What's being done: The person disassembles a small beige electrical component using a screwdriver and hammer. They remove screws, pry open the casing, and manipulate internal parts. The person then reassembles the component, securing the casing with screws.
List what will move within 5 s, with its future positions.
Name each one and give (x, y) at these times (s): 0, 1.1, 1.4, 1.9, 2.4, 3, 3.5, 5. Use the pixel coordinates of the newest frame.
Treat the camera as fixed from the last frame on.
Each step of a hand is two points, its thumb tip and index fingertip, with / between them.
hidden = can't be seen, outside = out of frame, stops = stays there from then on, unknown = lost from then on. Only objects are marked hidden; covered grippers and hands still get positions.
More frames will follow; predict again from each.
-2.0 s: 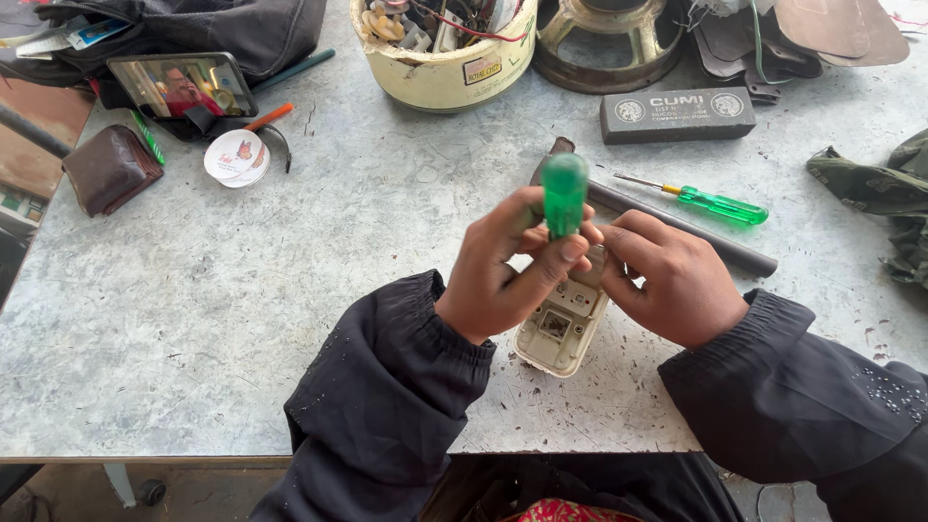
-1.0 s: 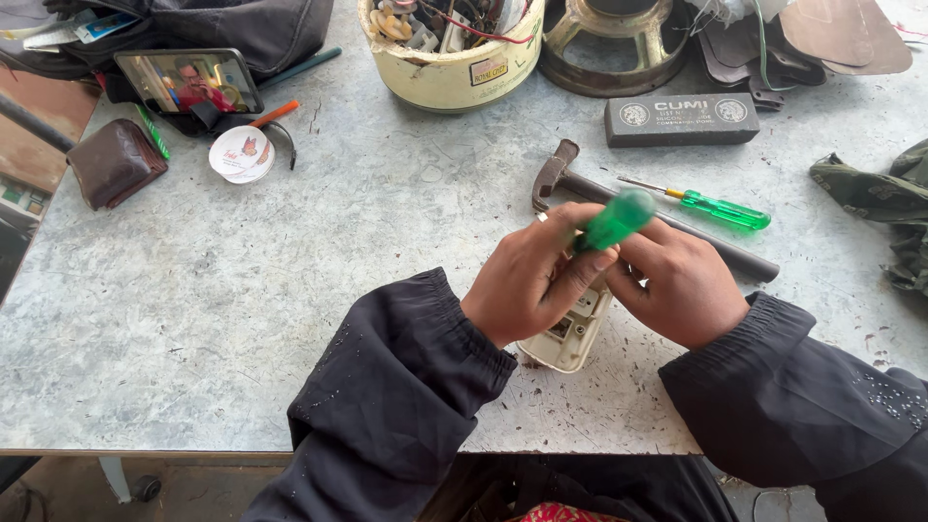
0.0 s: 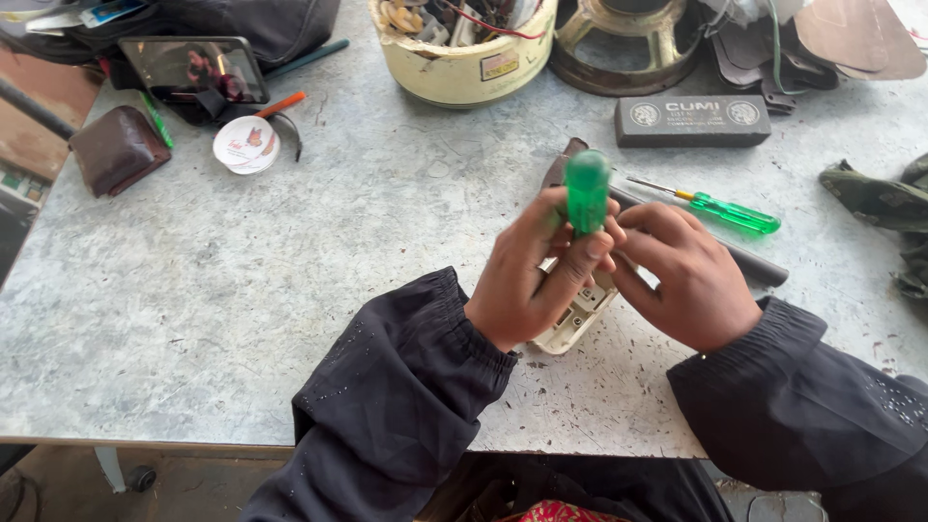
beige plastic switch casing: (577, 302) (566, 312) (568, 315) (573, 316) (573, 328) (578, 330) (597, 296) (566, 334)
large green-handled screwdriver: (587, 216) (576, 204) (594, 218) (605, 233) (579, 206) (552, 196) (572, 213) (591, 211)
claw hammer: (670, 225) (670, 225) (670, 225) (670, 225) (670, 225) (670, 225) (670, 225) (657, 192)
left hand: (601, 246)/(604, 210) (593, 227)/(597, 196) (606, 247)/(612, 211) (616, 262)/(614, 210) (601, 229)/(595, 191) (571, 200)/(584, 197) (592, 227)/(600, 205) (606, 237)/(607, 197)
right hand: (601, 268)/(604, 244) (603, 273)/(588, 239) (612, 269)/(598, 233) (608, 281)/(599, 239) (588, 342)/(586, 240) (590, 307)/(589, 255) (599, 274)/(604, 245) (638, 203)/(637, 178)

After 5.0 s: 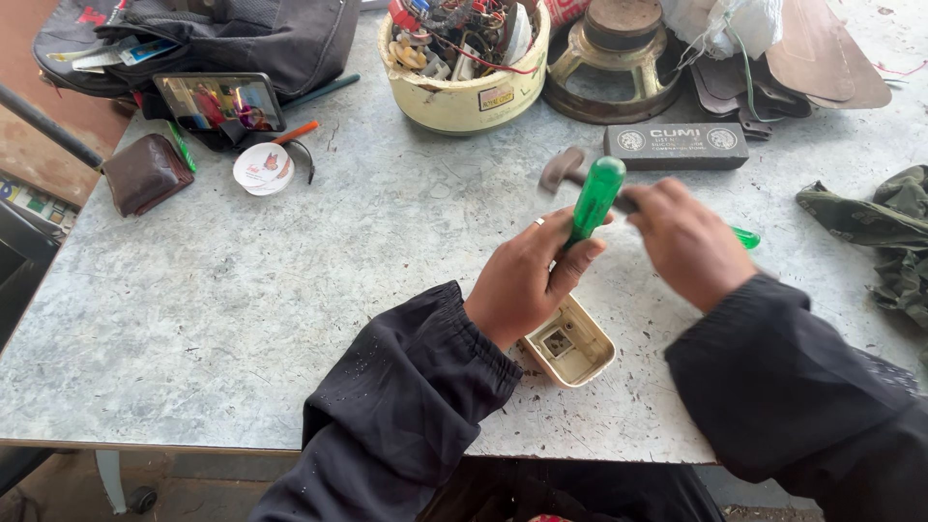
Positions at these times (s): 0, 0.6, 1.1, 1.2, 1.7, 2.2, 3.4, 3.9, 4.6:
beige plastic switch casing: (561, 334) (561, 334) (561, 334) (561, 334) (561, 334) (561, 334) (622, 280) (630, 264) (618, 306)
large green-handled screwdriver: (584, 226) (594, 239) (590, 243) (605, 255) (606, 246) (583, 235) (486, 224) (482, 214) (482, 214)
claw hammer: (650, 210) (820, 135) (743, 213) (895, 146) (912, 324) (654, 255) (680, 264) stops
left hand: (600, 251)/(600, 214) (604, 265)/(606, 237) (603, 268)/(610, 239) (617, 276)/(619, 250) (614, 276)/(617, 241) (602, 256)/(610, 237) (504, 223)/(487, 180) (565, 260)/(606, 233) (574, 243)/(628, 240)
right hand: (632, 220)/(631, 197) (755, 255)/(777, 163) (768, 256)/(783, 168) (780, 248)/(797, 162) (756, 223)/(755, 166) (645, 273)/(619, 216) (664, 303)/(682, 257) (676, 292)/(676, 240) (629, 302)/(649, 292)

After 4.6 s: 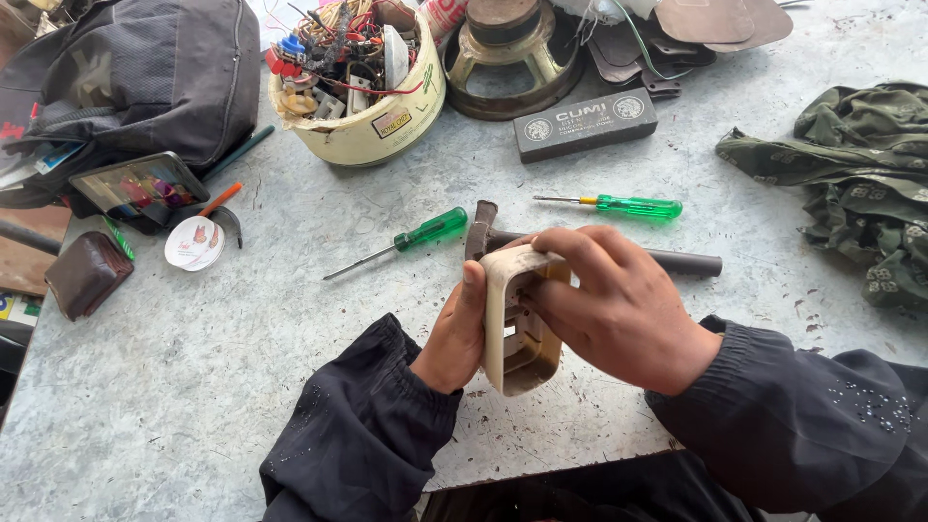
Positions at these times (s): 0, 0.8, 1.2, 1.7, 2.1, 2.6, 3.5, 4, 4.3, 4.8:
beige plastic switch casing: (522, 318) (514, 324) (520, 340) (524, 331) (523, 331) (528, 320) (522, 301) (522, 304) (521, 309) (520, 320)
left hand: (464, 264)/(536, 241) (463, 253)/(536, 265) (484, 263)/(548, 281) (481, 260)/(545, 272) (475, 265)/(539, 268) (477, 266)/(540, 248) (475, 257)/(524, 228) (470, 257)/(525, 234) (463, 260)/(525, 257) (472, 256)/(529, 265)
right hand: (540, 307)/(553, 295) (525, 331)/(522, 285) (528, 319)/(522, 301) (527, 321)/(524, 294) (522, 322)/(522, 302) (528, 312)/(536, 288) (532, 309)/(532, 282) (528, 313)/(517, 272) (523, 321)/(510, 278) (531, 310)/(518, 283)

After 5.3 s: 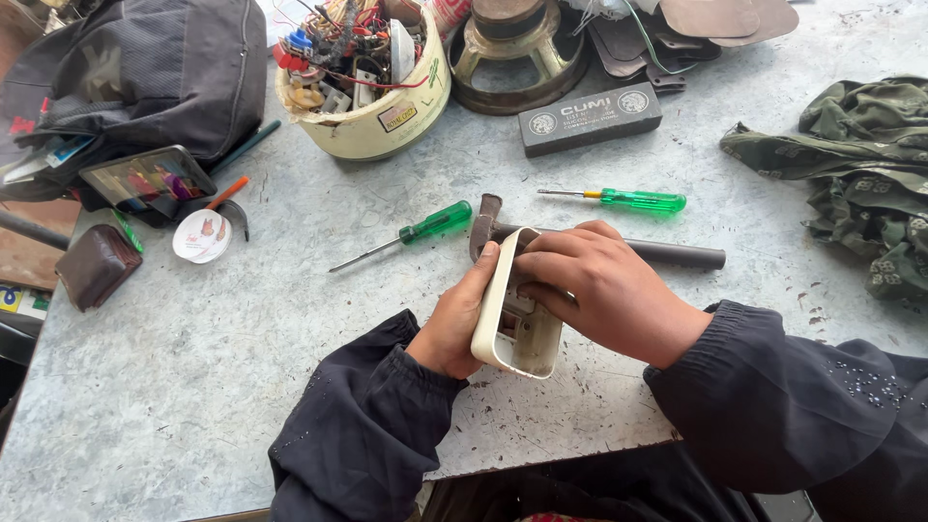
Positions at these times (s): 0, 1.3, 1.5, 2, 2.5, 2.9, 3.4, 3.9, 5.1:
beige plastic switch casing: (518, 306) (520, 304) (519, 301) (525, 313) (509, 313) (468, 259) (477, 274) (453, 236) (410, 220)
left hand: (487, 244)/(536, 258) (480, 243)/(535, 250) (478, 242)/(533, 244) (497, 244)/(547, 256) (478, 244)/(533, 251) (423, 218)/(476, 219) (426, 216)/(481, 216) (384, 202)/(440, 189) (333, 200)/(388, 177)
right hand: (533, 300)/(517, 271) (539, 308)/(531, 289) (535, 312)/(523, 293) (547, 283)/(538, 266) (541, 304)/(538, 289) (546, 294)/(550, 290) (558, 222)/(573, 232) (577, 209)/(565, 201) outside

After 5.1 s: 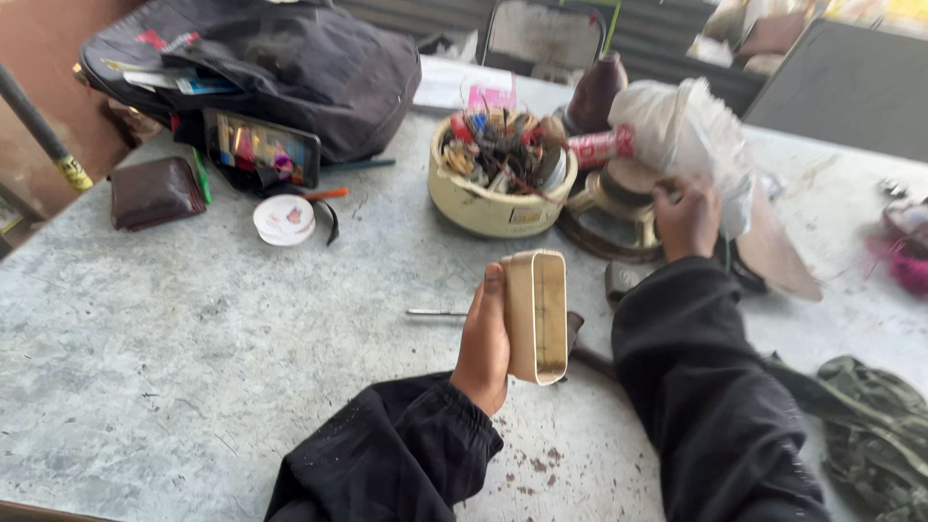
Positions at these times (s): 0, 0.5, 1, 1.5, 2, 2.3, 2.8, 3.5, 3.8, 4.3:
beige plastic switch casing: (534, 316) (535, 316) (539, 313) (554, 332) (565, 349) (565, 344) (557, 328) (556, 328) (561, 336) (582, 370)
left hand: (488, 270)/(518, 269) (491, 267)/(524, 269) (489, 267)/(528, 265) (511, 275)/(557, 286) (546, 288)/(573, 310) (538, 279)/(568, 301) (519, 266)/(566, 283) (525, 270)/(568, 282) (529, 279)/(575, 287) (568, 306)/(600, 320)
right hand: (655, 185)/(659, 179) (656, 198)/(661, 188) (666, 185)/(678, 170) (582, 345)/(593, 311) (588, 351)/(586, 337) (592, 355)/(582, 336) (595, 425)/(595, 364) outside outside (604, 387)/(628, 354)

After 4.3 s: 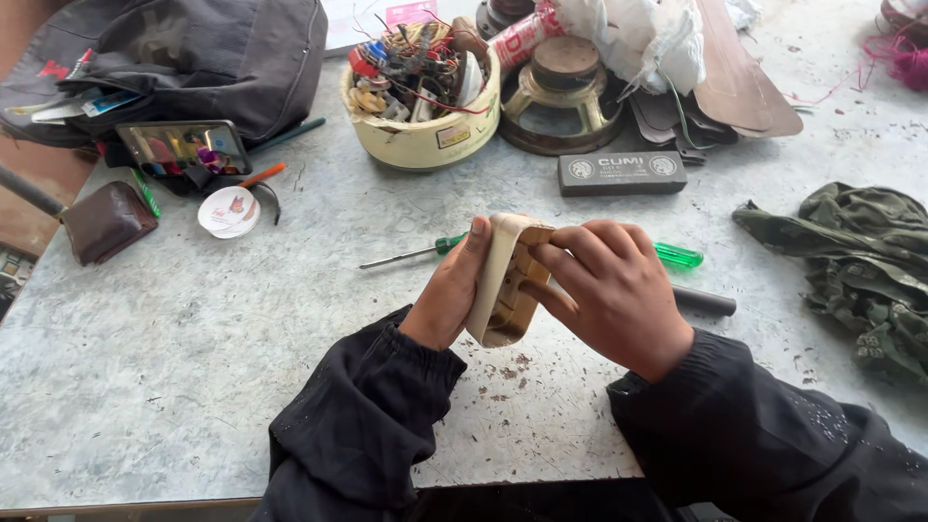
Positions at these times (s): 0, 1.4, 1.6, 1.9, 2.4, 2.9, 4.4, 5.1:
beige plastic switch casing: (508, 280) (521, 290) (518, 288) (520, 285) (521, 289) (518, 292) (523, 296) (519, 287)
left hand: (475, 221)/(525, 225) (503, 236)/(535, 238) (500, 231)/(535, 239) (487, 226)/(531, 233) (496, 229)/(536, 236) (498, 230)/(540, 247) (503, 237)/(544, 256) (481, 230)/(527, 240)
right hand: (530, 290)/(542, 251) (546, 277)/(550, 272) (550, 281)/(542, 270) (543, 287)/(542, 279) (549, 287)/(541, 278) (549, 282)/(544, 273) (545, 277)/(548, 267) (532, 297)/(535, 295)

